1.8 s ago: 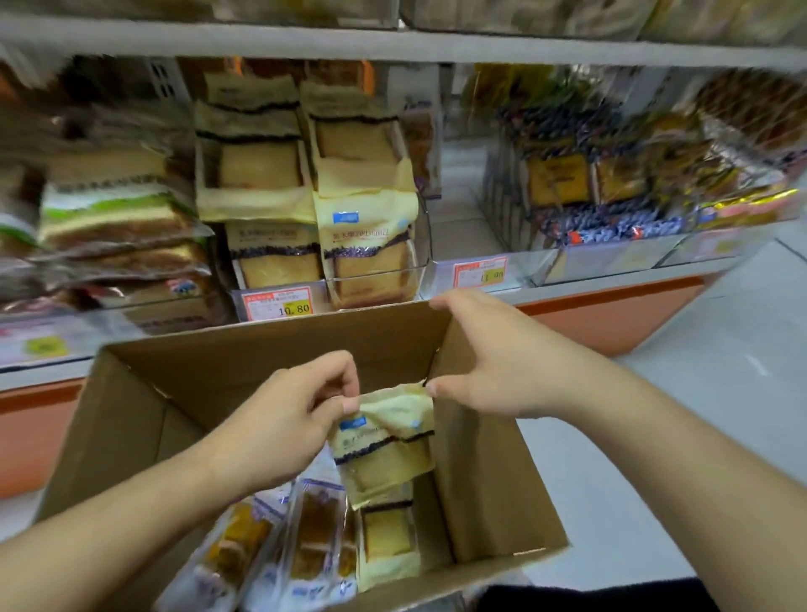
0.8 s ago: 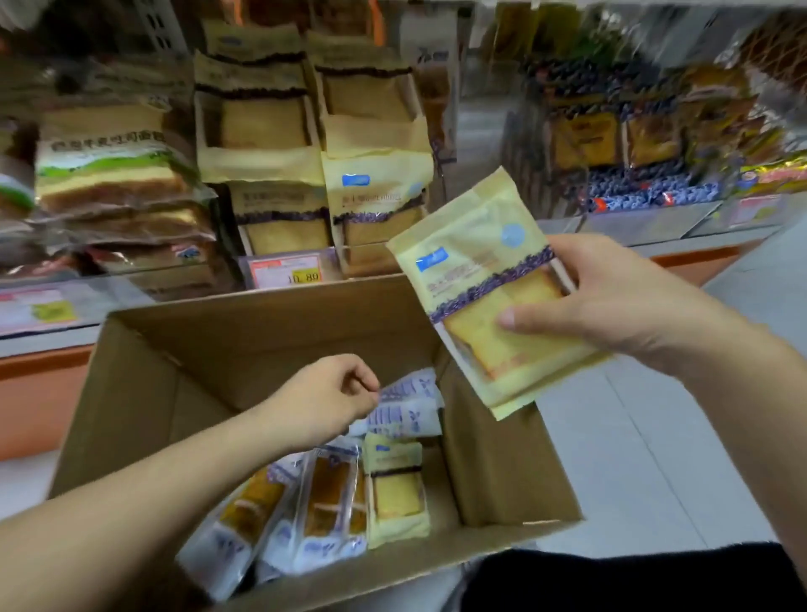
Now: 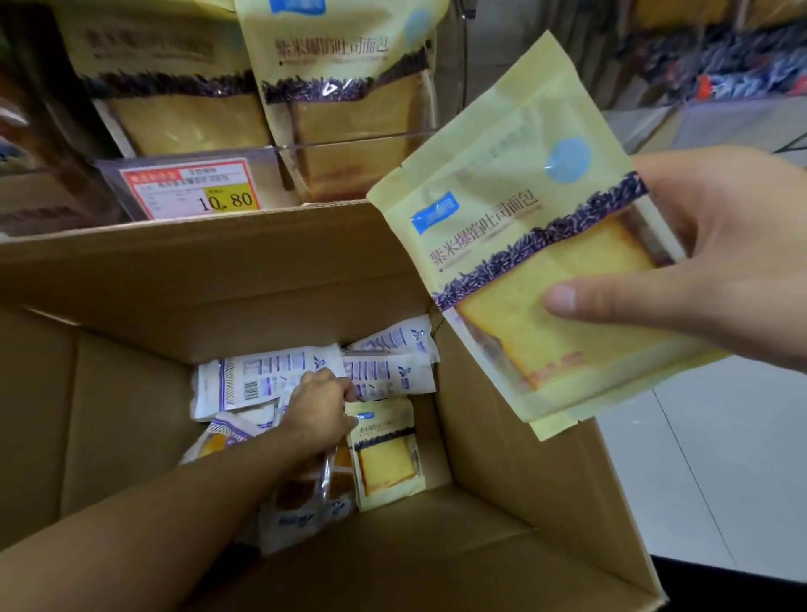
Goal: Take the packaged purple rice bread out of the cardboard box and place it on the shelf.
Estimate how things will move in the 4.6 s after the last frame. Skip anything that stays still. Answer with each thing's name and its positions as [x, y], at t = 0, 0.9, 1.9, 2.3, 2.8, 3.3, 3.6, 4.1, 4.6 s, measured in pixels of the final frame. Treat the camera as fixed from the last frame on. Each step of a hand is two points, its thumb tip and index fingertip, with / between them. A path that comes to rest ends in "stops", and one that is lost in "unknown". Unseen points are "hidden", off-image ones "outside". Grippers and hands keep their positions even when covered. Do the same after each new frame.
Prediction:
yellow purple rice bread pack: [540, 246] [529, 265] [280, 240] [287, 145] outside outside outside outside outside
yellow purple rice bread pack: [385, 454] [395, 465] outside outside hidden outside outside outside outside
left hand: [355, 416]/[355, 400] [373, 429]/[366, 409] outside outside/[29, 63] outside outside outside outside outside
right hand: [547, 310]/[509, 214] [540, 296]/[532, 228] [174, 246]/[199, 192] [327, 124]/[238, 53] outside outside outside outside outside

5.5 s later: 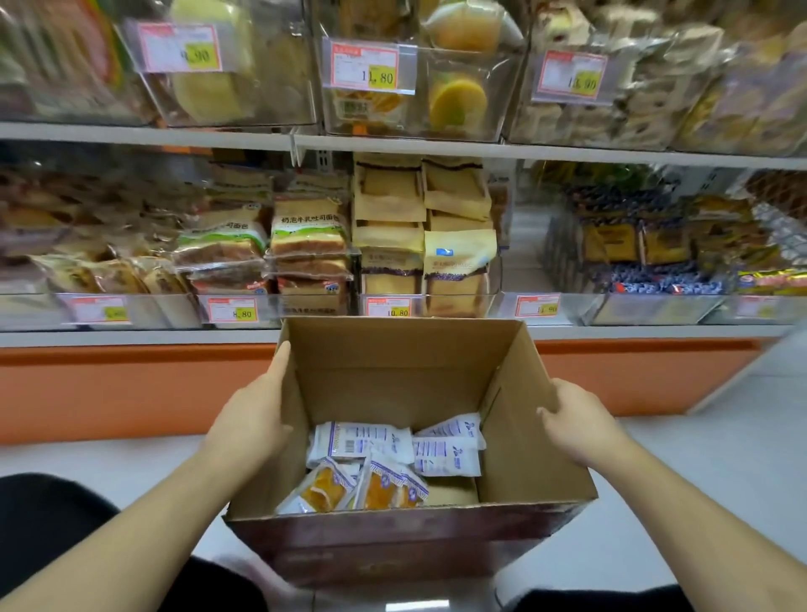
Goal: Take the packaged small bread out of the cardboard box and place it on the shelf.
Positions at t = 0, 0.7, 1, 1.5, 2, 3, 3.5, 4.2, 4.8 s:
open cardboard box: [406, 442] [507, 457] [506, 455] [495, 414] stops
small bread in white and clear wrapper: [322, 490] [322, 490] [322, 490] [322, 490] [322, 490] [421, 501] [467, 397] [590, 271] [578, 217]
left hand: [288, 427]/[284, 331] [442, 416]/[419, 336] [465, 396]/[436, 318] [533, 384]/[516, 351] [550, 367]/[523, 349] [449, 412]/[440, 381] [489, 322]/[468, 329] [565, 251]/[553, 242] [570, 220]/[557, 199]
right hand: [541, 409]/[536, 399] [665, 423]/[656, 409] [672, 423]/[693, 382] [563, 388]/[558, 370] [564, 382]/[563, 375] [435, 513]/[403, 475] [463, 436]/[459, 407] [573, 326]/[593, 309] [638, 272]/[652, 259]

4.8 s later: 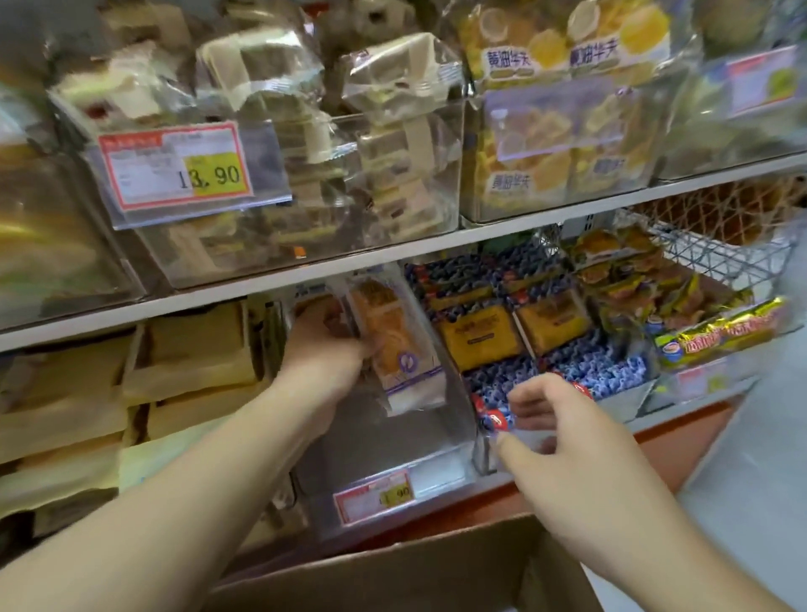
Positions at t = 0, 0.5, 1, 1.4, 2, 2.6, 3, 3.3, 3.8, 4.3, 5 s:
small bread in white and clear wrapper: [393, 338] [393, 338] [391, 329] [385, 326] [384, 321] [389, 332] stops
left hand: [392, 339]/[369, 311] [387, 336]/[366, 314] [390, 347]/[373, 326] [406, 384]/[375, 307] [396, 366]/[373, 292] [417, 417]/[389, 354] [415, 432]/[401, 379] outside/[345, 607] outside outside outside
right hand: [490, 425]/[505, 399] [496, 432]/[499, 394] [498, 438]/[498, 400] [498, 436]/[496, 397] [499, 437]/[499, 403] [504, 460]/[497, 420] [514, 499]/[506, 458] outside/[426, 578] outside outside outside

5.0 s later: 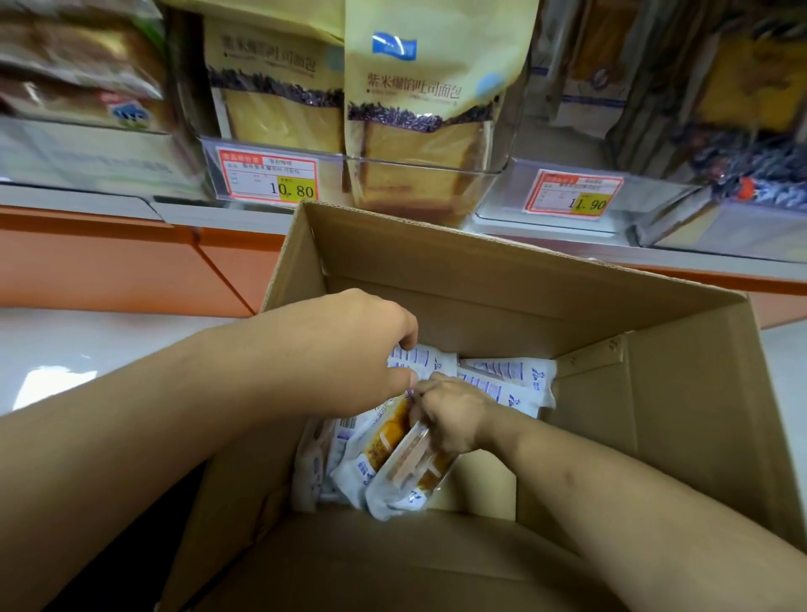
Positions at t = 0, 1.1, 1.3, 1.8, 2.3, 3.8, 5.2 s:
small bread in white and clear wrapper: [406, 461] [391, 361] [391, 363] [392, 363] [419, 359] [694, 41] outside
small bread in white and clear wrapper: [435, 472] [428, 463] [421, 464] [422, 469] [466, 449] outside [767, 188]
left hand: [422, 369]/[418, 342] [427, 349]/[401, 315] [429, 360]/[401, 324] [428, 360]/[407, 318] [466, 349]/[446, 307] outside outside
right hand: [431, 443]/[415, 429] [442, 449]/[415, 420] [444, 460]/[418, 441] [454, 448]/[441, 453] [506, 421]/[487, 429] outside outside

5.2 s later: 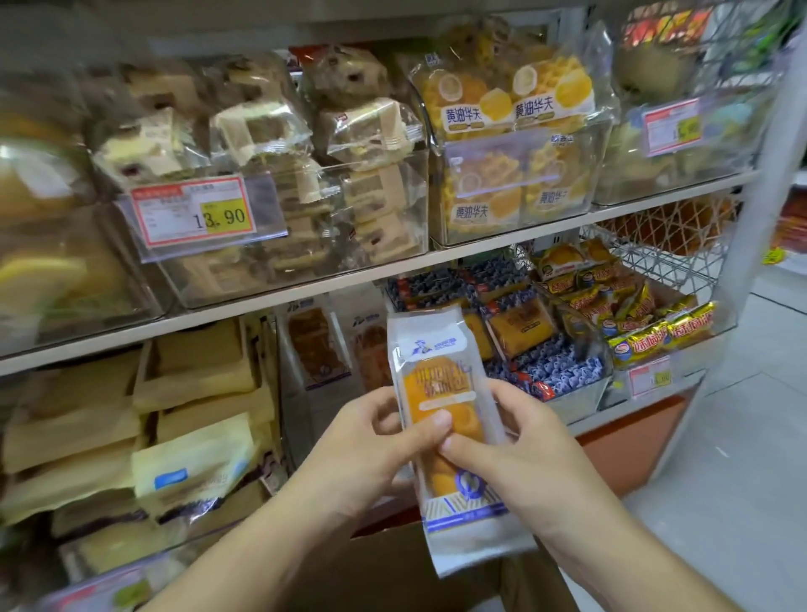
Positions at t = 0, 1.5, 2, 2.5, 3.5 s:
small bread in white and clear wrapper: [451, 435] [388, 380] stops
left hand: [447, 413]/[444, 402] [414, 425]/[414, 397] outside outside [279, 525]/[307, 509]
right hand: [441, 446]/[445, 402] [499, 462]/[496, 437] [529, 531]/[521, 505] [514, 538]/[497, 512] outside

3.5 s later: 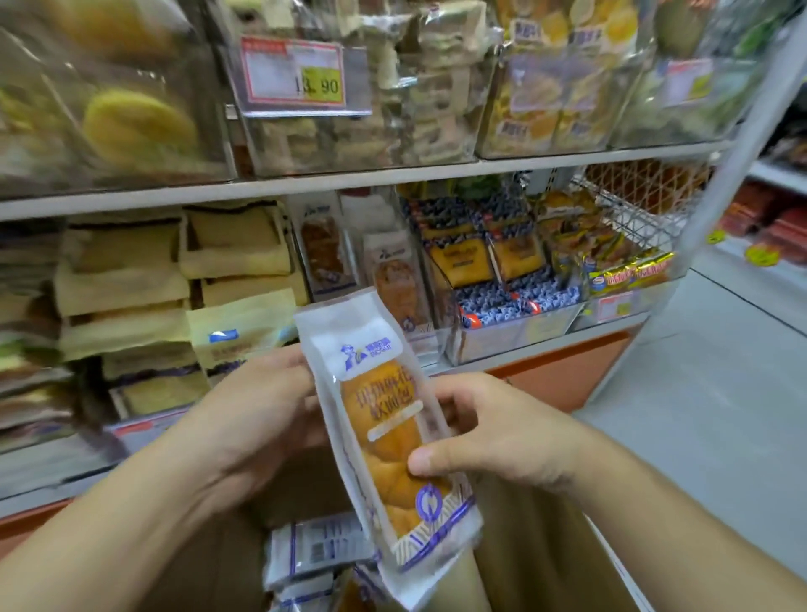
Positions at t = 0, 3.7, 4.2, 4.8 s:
small bread in white and clear wrapper: [388, 442] [387, 300] stops
small bread in white and clear wrapper: [318, 546] [308, 546] [386, 543] [406, 455]
left hand: [341, 365]/[354, 362] [259, 540]/[271, 496] [314, 583]/[349, 483] [377, 493]/[367, 464]
right hand: [412, 460]/[396, 422] [343, 535]/[346, 535] [362, 494]/[370, 501] [450, 368]/[430, 393]

